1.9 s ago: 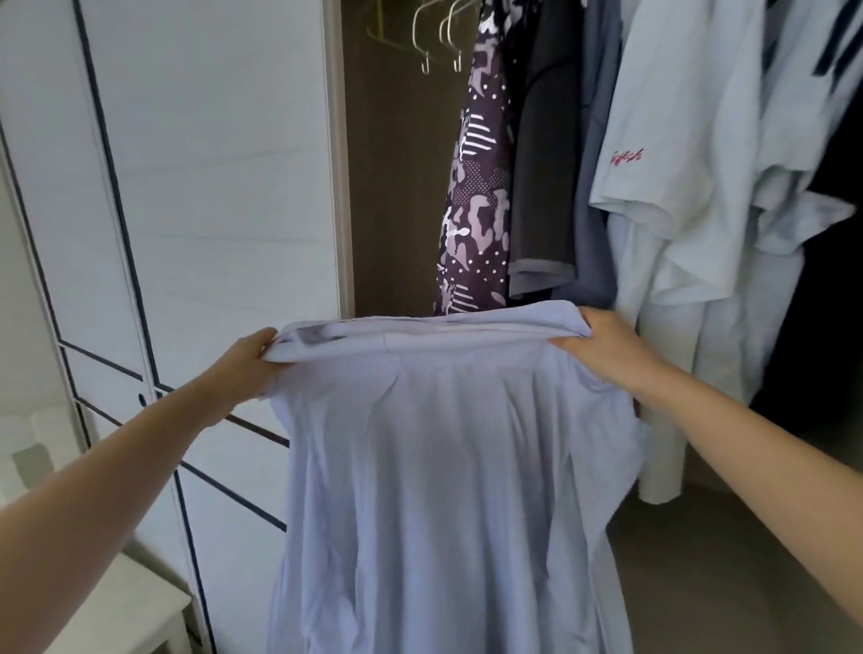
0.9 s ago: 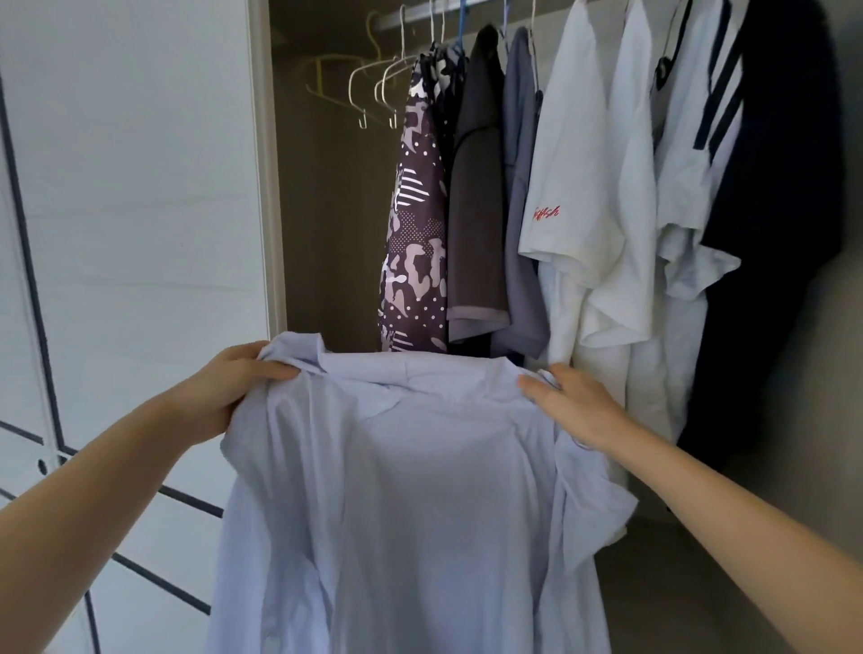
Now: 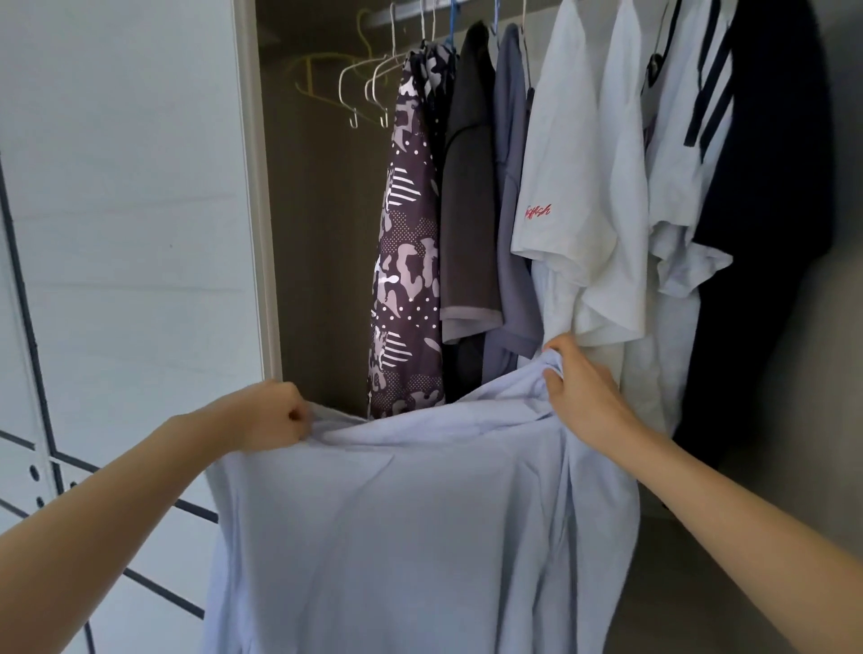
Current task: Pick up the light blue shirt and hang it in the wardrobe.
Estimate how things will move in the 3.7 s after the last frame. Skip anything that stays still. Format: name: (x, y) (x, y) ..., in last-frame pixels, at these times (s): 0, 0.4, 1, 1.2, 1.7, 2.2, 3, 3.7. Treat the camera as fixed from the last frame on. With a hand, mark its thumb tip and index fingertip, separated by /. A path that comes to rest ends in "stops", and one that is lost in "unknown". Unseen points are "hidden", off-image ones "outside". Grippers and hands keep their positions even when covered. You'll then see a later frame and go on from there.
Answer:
light blue shirt: (418, 526) (424, 507) (401, 411) (362, 357) (316, 281) (317, 276) (312, 263) (312, 257)
pink wire hanger: hidden hidden hidden hidden hidden (385, 84) (402, 93) (400, 83)
left hand: (310, 425)/(310, 437) (322, 431)/(320, 381) (313, 274)/(317, 281) (337, 256)/(334, 242) (303, 127)/(296, 126) (300, 132)/(297, 130) (298, 137)/(295, 136) (297, 145)/(290, 144)
right hand: (550, 366)/(549, 364) (544, 357)/(561, 360) (472, 301)/(484, 306) (418, 255)/(429, 253) (328, 169)/(340, 157) (366, 101)/(389, 114) (407, 97)/(401, 100) (387, 85)/(393, 92)

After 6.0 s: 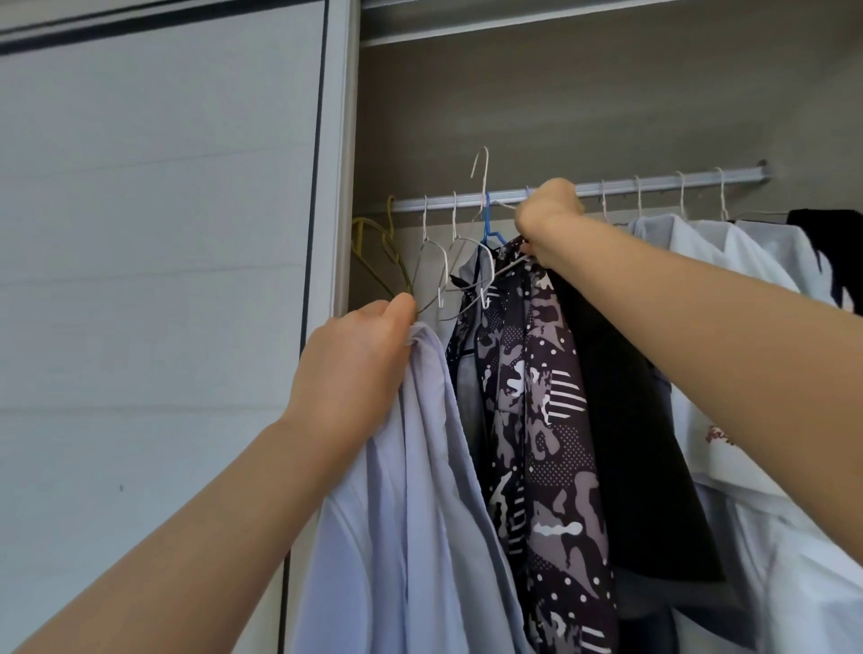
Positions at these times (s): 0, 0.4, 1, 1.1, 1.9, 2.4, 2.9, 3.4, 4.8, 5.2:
light blue shirt: (405, 519) (414, 559) outside outside outside outside outside outside outside outside
pink wire hanger: hidden (530, 261) (746, 285) (785, 304) (706, 588) outside outside outside outside outside
left hand: (387, 344)/(393, 339) (404, 325)/(403, 326) (506, 375)/(476, 410) (519, 382)/(484, 418) (535, 505)/(520, 541) (508, 538)/(476, 576) (578, 566)/(581, 601) outside (548, 601)/(528, 617) (493, 652)/outside

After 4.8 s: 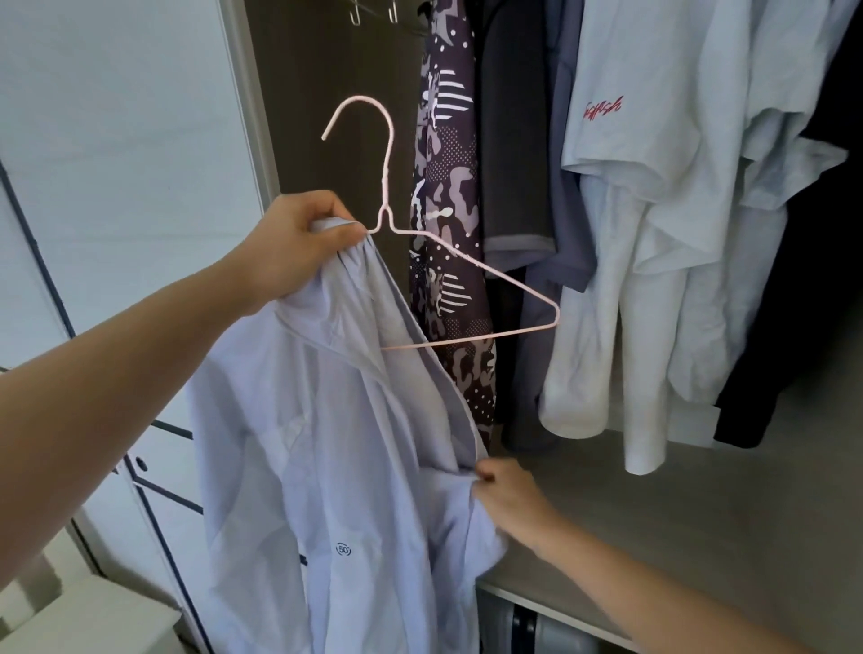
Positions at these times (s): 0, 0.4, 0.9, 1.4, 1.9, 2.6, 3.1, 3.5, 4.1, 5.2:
light blue shirt: (351, 458) (377, 440) (391, 419) (372, 416) (335, 430) (380, 440) (345, 439) (377, 424) (467, 437) (428, 379)
pink wire hanger: (388, 281) (350, 298) (374, 298) (338, 260) (348, 306) (332, 288) (338, 286) (387, 290) (436, 316) (442, 227)
left hand: (364, 221)/(360, 233) (317, 237)/(325, 249) (333, 238)/(341, 250) (292, 204)/(300, 214) (315, 251)/(323, 257) (294, 228)/(303, 233) (300, 224)/(312, 228) (357, 239)/(368, 247) (297, 276)/(314, 279) (369, 198)/(355, 229)
right hand: (484, 489)/(486, 498) (548, 325)/(550, 331) (515, 257)/(551, 250) (513, 279)/(506, 265) (482, 219)/(479, 232) (463, 281)/(471, 277) (476, 278)/(468, 281) (439, 225)/(436, 231) (510, 258)/(509, 275) (513, 177)/(504, 195)

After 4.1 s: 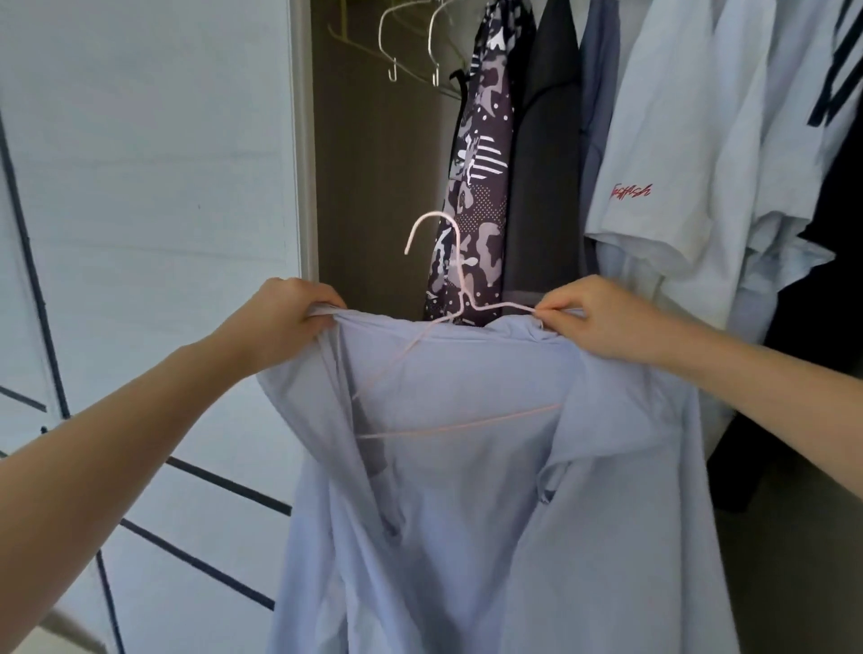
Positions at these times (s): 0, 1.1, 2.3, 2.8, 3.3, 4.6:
light blue shirt: (485, 485) (454, 426) (404, 415) (429, 386) (528, 303) (416, 221)
pink wire hanger: (461, 361) (486, 276) (425, 266) (422, 236) (513, 98) (436, 16)
left hand: (327, 308)/(342, 312) (416, 245)/(396, 271) (359, 237)/(356, 253) (357, 220)/(355, 239) (465, 207)/(459, 145) (422, 79)/(433, 95)
right hand: (538, 313)/(535, 329) (553, 242)/(544, 257) (526, 304)/(489, 284) (539, 252)/(539, 281) (670, 98)/(621, 137) (429, 27)/(428, 13)

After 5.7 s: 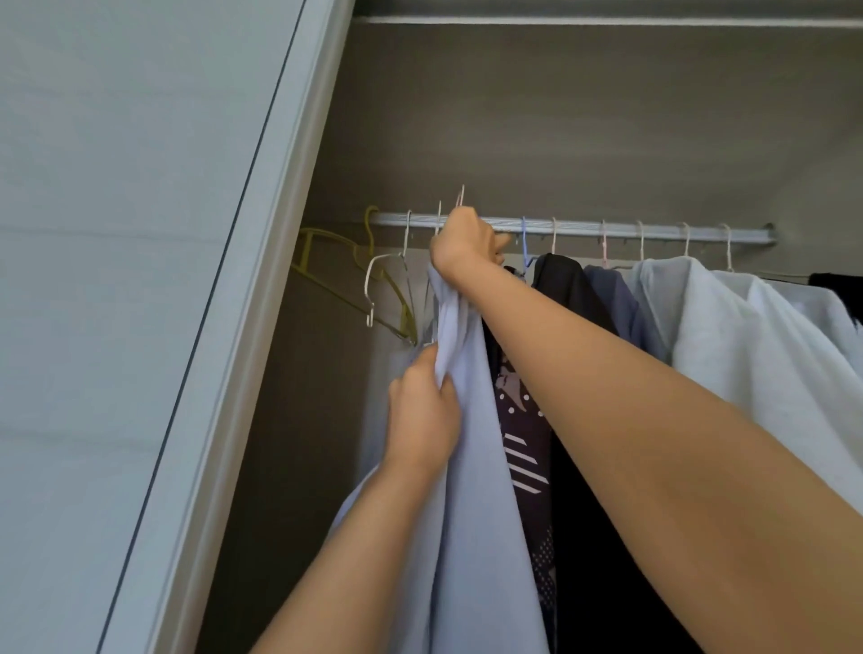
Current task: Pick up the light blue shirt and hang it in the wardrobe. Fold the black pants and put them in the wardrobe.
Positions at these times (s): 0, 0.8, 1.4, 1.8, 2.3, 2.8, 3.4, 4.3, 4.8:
light blue shirt: (465, 499) (481, 512) (457, 499) (467, 534) (476, 550) outside outside hidden hidden
pink wire hanger: (456, 276) (466, 292) (455, 298) (456, 307) (459, 302) (495, 304) hidden hidden hidden
left hand: (441, 369)/(443, 343) (484, 382)/(480, 336) (451, 399)/(456, 375) (464, 424)/(480, 375) (483, 419)/(471, 385) (462, 456)/(445, 427) unknown
right hand: (449, 240)/(442, 237) (493, 252)/(487, 256) (459, 269)/(453, 273) (483, 277)/(479, 280) (477, 295)/(482, 288) (496, 405)/(493, 372) outside unknown

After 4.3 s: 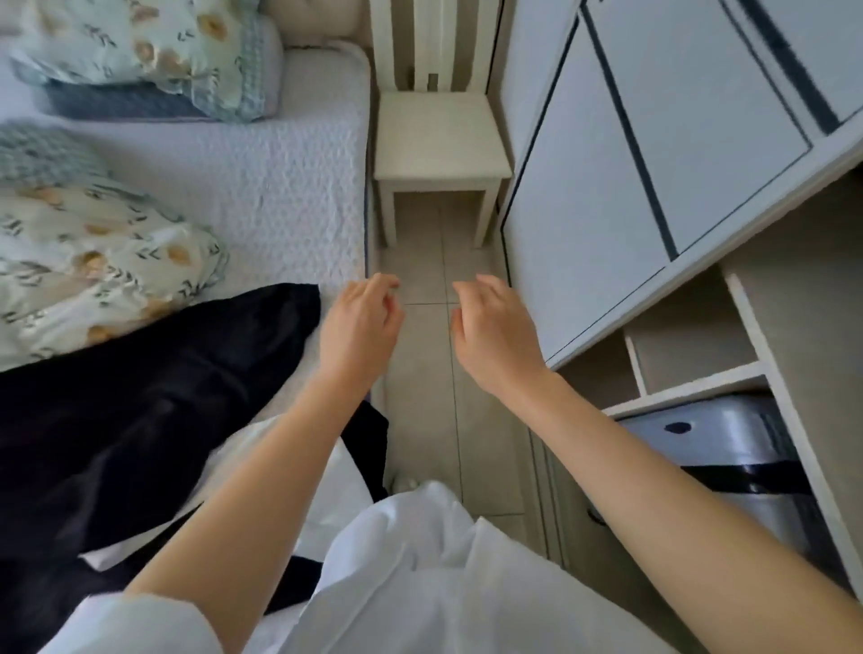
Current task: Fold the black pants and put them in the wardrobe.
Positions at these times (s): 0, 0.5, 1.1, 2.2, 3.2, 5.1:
black pants: (142, 405) (142, 405) (142, 405) (118, 405) (112, 382) (251, 155)
left hand: (390, 295)/(393, 285) (254, 389)/(258, 378) (244, 462)/(241, 462) (179, 477)/(163, 480) (133, 425)/(138, 430) (209, 148)/(200, 139)
right hand: (465, 318)/(466, 295) (339, 332)/(341, 325) (291, 364)/(291, 361) (197, 435)/(176, 432) (186, 351)/(197, 351) (307, 188)/(296, 183)

